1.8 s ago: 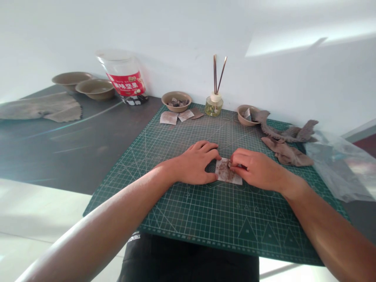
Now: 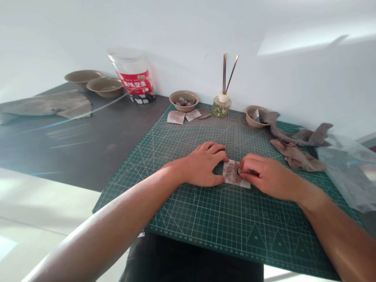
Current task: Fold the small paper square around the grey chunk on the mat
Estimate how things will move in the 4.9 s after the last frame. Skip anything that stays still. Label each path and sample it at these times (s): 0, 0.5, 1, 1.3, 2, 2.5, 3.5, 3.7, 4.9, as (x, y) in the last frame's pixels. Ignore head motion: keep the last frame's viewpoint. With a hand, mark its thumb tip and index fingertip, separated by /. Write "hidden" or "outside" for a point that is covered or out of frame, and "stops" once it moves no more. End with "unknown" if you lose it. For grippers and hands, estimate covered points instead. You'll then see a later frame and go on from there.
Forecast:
small dark grey stone chunk: (240, 171) (234, 173) (238, 162) (234, 161) (235, 161) (241, 172) (238, 160) (232, 175) (242, 161)
right hand: (240, 175)/(243, 178) (240, 176)/(240, 180) (240, 169)/(242, 172) (237, 169)/(239, 172) (239, 169)/(241, 171) (240, 175)/(245, 178) (239, 170)/(241, 172) (239, 176)/(241, 178) (242, 169)/(245, 171)

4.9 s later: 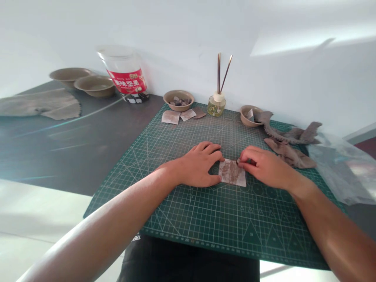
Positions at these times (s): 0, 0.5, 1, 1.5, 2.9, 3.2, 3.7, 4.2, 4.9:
small dark grey stone chunk: (239, 161) (232, 182) (231, 162) (237, 171) (235, 166) (235, 159) (232, 181) (236, 160) (236, 162)
right hand: (239, 168)/(241, 171) (235, 180)/(238, 183) (235, 169)/(238, 172) (236, 175)/(241, 177) (233, 171)/(237, 174) (235, 166)/(239, 169) (236, 179)/(238, 182) (236, 167)/(239, 170) (236, 167)/(239, 169)

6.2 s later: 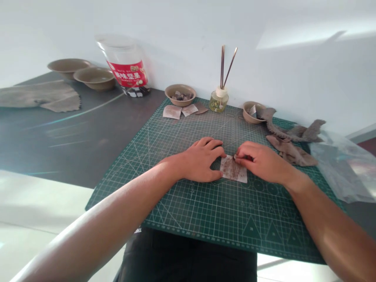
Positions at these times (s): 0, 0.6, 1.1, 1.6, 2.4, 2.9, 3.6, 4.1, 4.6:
small dark grey stone chunk: (236, 157) (232, 156) (234, 175) (248, 155) (229, 161) (235, 163) (231, 174) (236, 159) (226, 175)
right hand: (235, 165)/(239, 170) (236, 163)/(238, 167) (235, 175)/(238, 179) (248, 158)/(248, 161) (234, 166)/(234, 168) (235, 168)/(238, 171) (235, 173)/(236, 176) (235, 166)/(239, 168) (232, 173)/(234, 176)

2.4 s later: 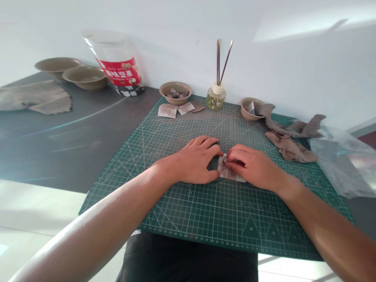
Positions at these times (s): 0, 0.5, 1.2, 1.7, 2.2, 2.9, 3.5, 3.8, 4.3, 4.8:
small dark grey stone chunk: (226, 160) (232, 161) (228, 173) (233, 157) (223, 174) (223, 166) (228, 177) (230, 177) (235, 158) (239, 152)
left hand: (218, 174)/(221, 156) (219, 173)/(221, 155) (218, 175)/(221, 156) (218, 174)/(221, 156) (218, 175)/(221, 156) (219, 175)/(221, 156) (218, 175)/(221, 156) (218, 175)/(222, 156) (218, 173)/(225, 156) (241, 161)/(241, 146)
right hand: (231, 164)/(231, 166) (232, 166)/(235, 169) (232, 172)/(234, 174) (232, 164)/(236, 167) (230, 172)/(231, 174) (229, 169)/(232, 171) (231, 173)/(235, 176) (231, 175)/(236, 178) (236, 164)/(238, 165) (247, 153)/(249, 153)

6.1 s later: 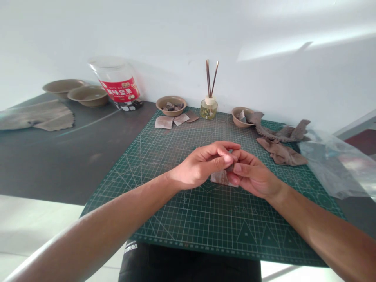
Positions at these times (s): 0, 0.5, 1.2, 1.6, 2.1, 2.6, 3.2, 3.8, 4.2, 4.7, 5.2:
small dark grey stone chunk: (231, 162) (238, 157) (228, 160) (228, 161) (223, 169) (222, 171) (220, 167) (219, 172) (222, 164) (220, 177) (222, 166)
left hand: (232, 160)/(231, 165) (232, 165)/(235, 152) (232, 165)/(229, 157) (220, 151)/(227, 151) (216, 180)/(218, 164) (212, 179)/(215, 163) stops
right hand: (234, 168)/(231, 166) (246, 158)/(242, 159) (235, 161)/(237, 163) (232, 162)/(232, 162) (223, 173)/(225, 172) (225, 175)/(221, 171) (222, 170)/(219, 170) (223, 173)/(221, 175) (224, 169)/(223, 171) (223, 176)/(221, 179) (223, 172)/(223, 173)

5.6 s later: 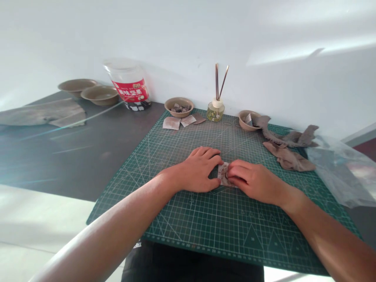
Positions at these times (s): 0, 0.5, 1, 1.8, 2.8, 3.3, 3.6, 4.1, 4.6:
small dark grey stone chunk: (227, 175) (230, 164) (228, 179) (225, 171) (225, 172) (230, 172) (231, 165) (225, 180) (233, 162)
right hand: (231, 175)/(228, 177) (233, 171)/(231, 171) (230, 179)/(228, 180) (230, 175)/(229, 176) (230, 172)/(228, 173) (230, 173)/(230, 174) (231, 172)/(231, 173) (230, 178)/(229, 180) (234, 169)/(234, 170)

